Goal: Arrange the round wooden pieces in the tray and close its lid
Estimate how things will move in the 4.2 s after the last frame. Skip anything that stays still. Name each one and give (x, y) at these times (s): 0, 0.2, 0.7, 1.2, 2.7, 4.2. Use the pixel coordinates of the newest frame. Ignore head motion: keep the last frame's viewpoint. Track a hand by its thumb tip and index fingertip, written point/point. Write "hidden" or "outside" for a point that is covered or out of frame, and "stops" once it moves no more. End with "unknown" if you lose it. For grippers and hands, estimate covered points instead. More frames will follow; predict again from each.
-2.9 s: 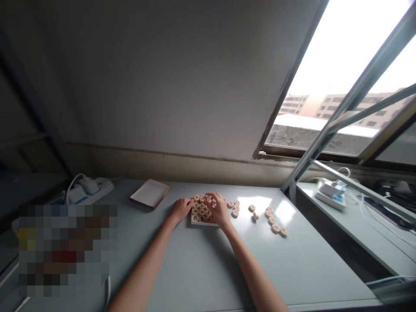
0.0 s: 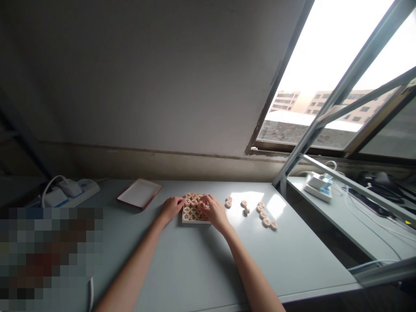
right hand: (203, 205)/(202, 201) (206, 206)/(207, 204) (226, 203)/(228, 200) (223, 203)/(225, 201) (228, 199)/(225, 196) (240, 209)/(241, 209)

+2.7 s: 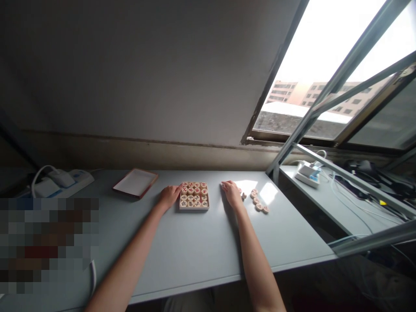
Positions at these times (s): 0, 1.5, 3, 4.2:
round wooden chess piece: (244, 196) (234, 197) hidden hidden
round wooden chess piece: (240, 191) (240, 191) (240, 191) (195, 195)
left hand: (183, 185)/(179, 196) (185, 193)/(178, 200) (185, 194)/(178, 200) (182, 187)/(176, 199)
right hand: (224, 186)/(220, 184) (234, 195)/(235, 195) (195, 198)/(196, 198) (198, 200)/(194, 192)

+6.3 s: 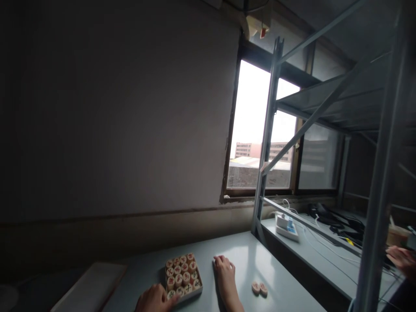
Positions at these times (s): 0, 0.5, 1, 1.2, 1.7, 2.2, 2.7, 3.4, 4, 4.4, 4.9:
round wooden chess piece: (216, 259) (199, 266) (198, 276) (200, 266) (193, 271) (192, 269) (192, 269) hidden hidden hidden hidden
left hand: (173, 292)/(165, 306) (166, 293)/(164, 306) (167, 297)/outside (167, 299)/outside stops
right hand: (218, 264)/(212, 259) (201, 269)/(199, 255) (199, 270)/(196, 259) (201, 268)/(203, 252) (194, 273)/(193, 265) (194, 276)/(193, 261) (195, 275)/(192, 264) (200, 273)/(189, 270) unknown

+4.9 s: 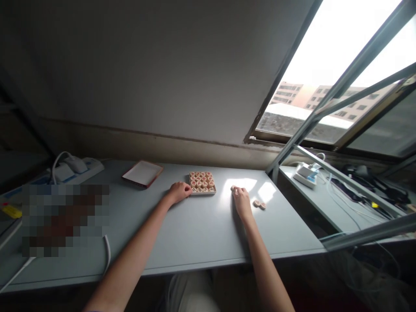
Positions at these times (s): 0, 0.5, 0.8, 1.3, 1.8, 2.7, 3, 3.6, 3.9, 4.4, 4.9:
round wooden chess piece: (233, 189) (194, 190) (194, 188) (194, 187) hidden hidden hidden hidden hidden hidden hidden
round wooden chess piece: (236, 190) (236, 190) (236, 190) (236, 190) (230, 188) (207, 187) hidden hidden hidden hidden hidden
round wooden chess piece: (257, 204) (257, 204) (257, 204) (257, 204) (257, 204) (257, 204) (256, 204) (228, 187) (213, 185) (209, 187) hidden
right hand: (236, 193)/(234, 188) (194, 191)/(192, 187) (197, 190)/(194, 187) (195, 189)/(194, 188) (230, 187)/(230, 184) (208, 186)/(208, 185) (236, 188)/(237, 186) (227, 188)/(224, 185) (218, 187)/(217, 183) (210, 188)/(210, 185) (254, 199)/(256, 195)

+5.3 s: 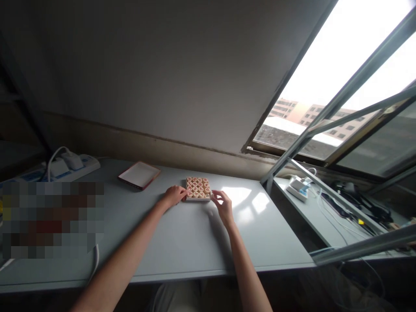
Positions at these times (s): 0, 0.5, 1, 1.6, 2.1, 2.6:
cardboard box lid: (139, 175) (139, 175) (143, 176) (197, 177) (202, 192) (203, 191)
left hand: (190, 191)/(184, 201) (166, 175)/(158, 166) (158, 179)/(160, 179) (184, 173)/(189, 172) (192, 182)/(189, 175) (192, 186)/(188, 178)
right hand: (215, 197)/(214, 192) (208, 195)/(209, 190) (209, 196)/(206, 194) (215, 195)/(218, 186) (210, 193)/(213, 182) (208, 204)/(212, 190)

